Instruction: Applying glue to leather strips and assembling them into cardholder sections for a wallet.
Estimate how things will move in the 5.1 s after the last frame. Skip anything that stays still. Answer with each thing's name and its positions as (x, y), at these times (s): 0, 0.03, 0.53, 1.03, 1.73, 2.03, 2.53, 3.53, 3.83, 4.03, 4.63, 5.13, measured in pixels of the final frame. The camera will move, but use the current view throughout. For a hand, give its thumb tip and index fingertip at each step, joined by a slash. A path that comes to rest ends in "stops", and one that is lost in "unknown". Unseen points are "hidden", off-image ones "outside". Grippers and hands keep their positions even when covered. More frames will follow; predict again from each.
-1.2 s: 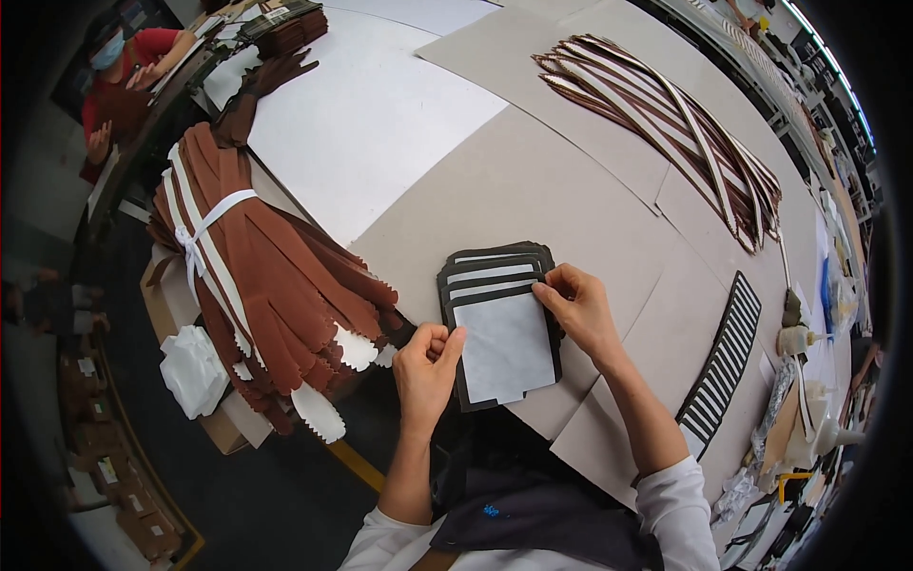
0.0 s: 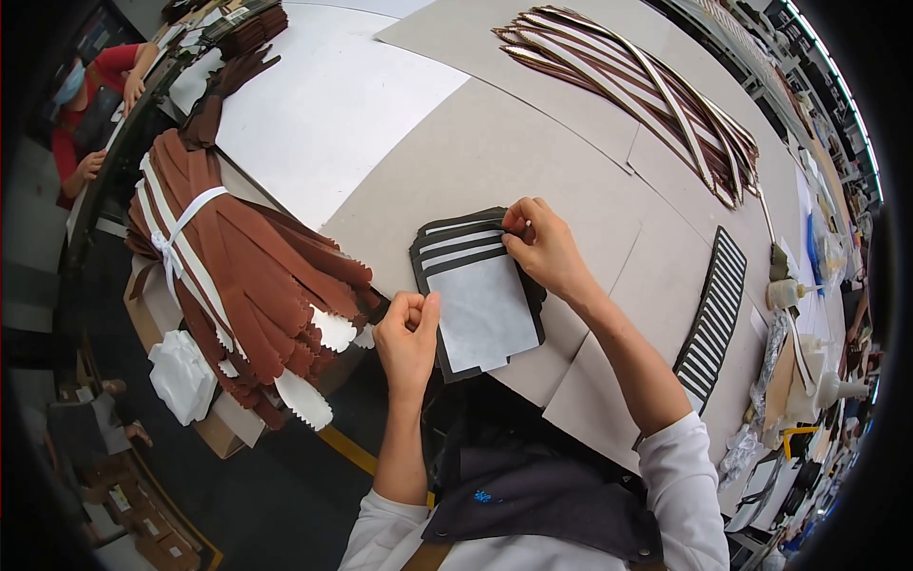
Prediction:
fanned stack of black leather card slot pieces with gray lining: (479, 303) (479, 303) (480, 301) (473, 331) (481, 309) (483, 309) (484, 330) (483, 322) (482, 317) (482, 324) (494, 314) (491, 311)
left hand: (433, 296)/(426, 314) (433, 296)/(425, 314) (434, 294)/(426, 312) (426, 318)/(413, 310) (432, 301)/(425, 300) (433, 302)/(424, 302) (426, 305)/(415, 303) (429, 304)/(425, 315) (432, 304)/(426, 312) (430, 303)/(421, 309) (446, 297)/(435, 313) (448, 298)/(436, 315)
right hand: (509, 240)/(509, 227) (509, 239)/(509, 227) (505, 241)/(510, 231) (517, 314)/(520, 304) (513, 245)/(508, 236) (520, 247)/(512, 237) (523, 303)/(521, 281) (516, 268)/(519, 245) (504, 250)/(514, 240) (508, 286)/(517, 274) (521, 262)/(526, 237) (494, 236)/(491, 217)

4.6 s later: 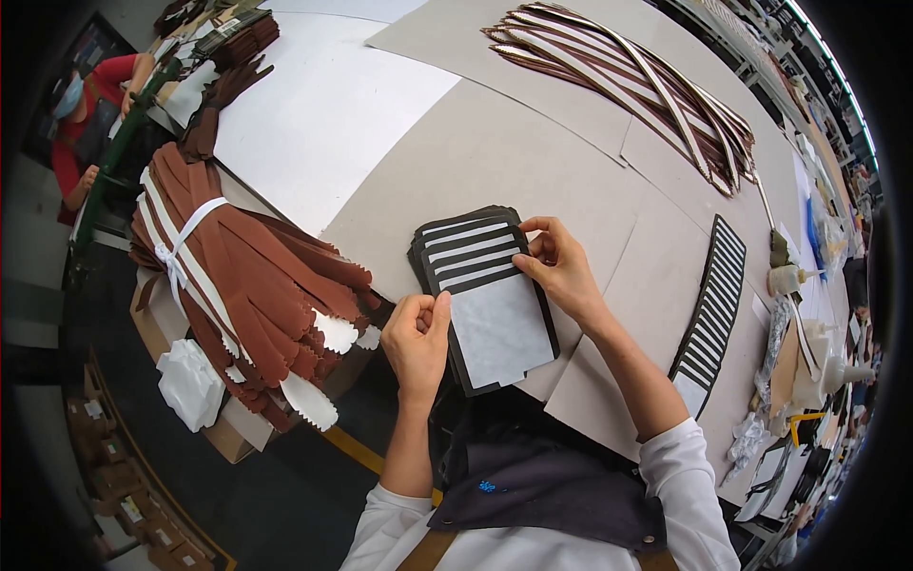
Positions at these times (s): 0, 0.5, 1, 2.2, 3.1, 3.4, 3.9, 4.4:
fanned stack of black leather card slot pieces with gray lining: (494, 311) (490, 308) (490, 307) (530, 356) (642, 438) stops
left hand: (446, 296)/(436, 312) (448, 297)/(437, 314) (449, 295)/(436, 314) (462, 342)/(451, 337) (633, 408)/(616, 411) (631, 411)/(619, 410) (646, 411)/(658, 403) (646, 406)/(657, 398)
right hand: (518, 258)/(523, 234) (491, 234)/(487, 215) (476, 234)/(470, 226) (574, 373)/(588, 358) (670, 433)/(684, 421) (670, 432)/(682, 422) (668, 437)/(677, 436) (685, 431)/(692, 429)

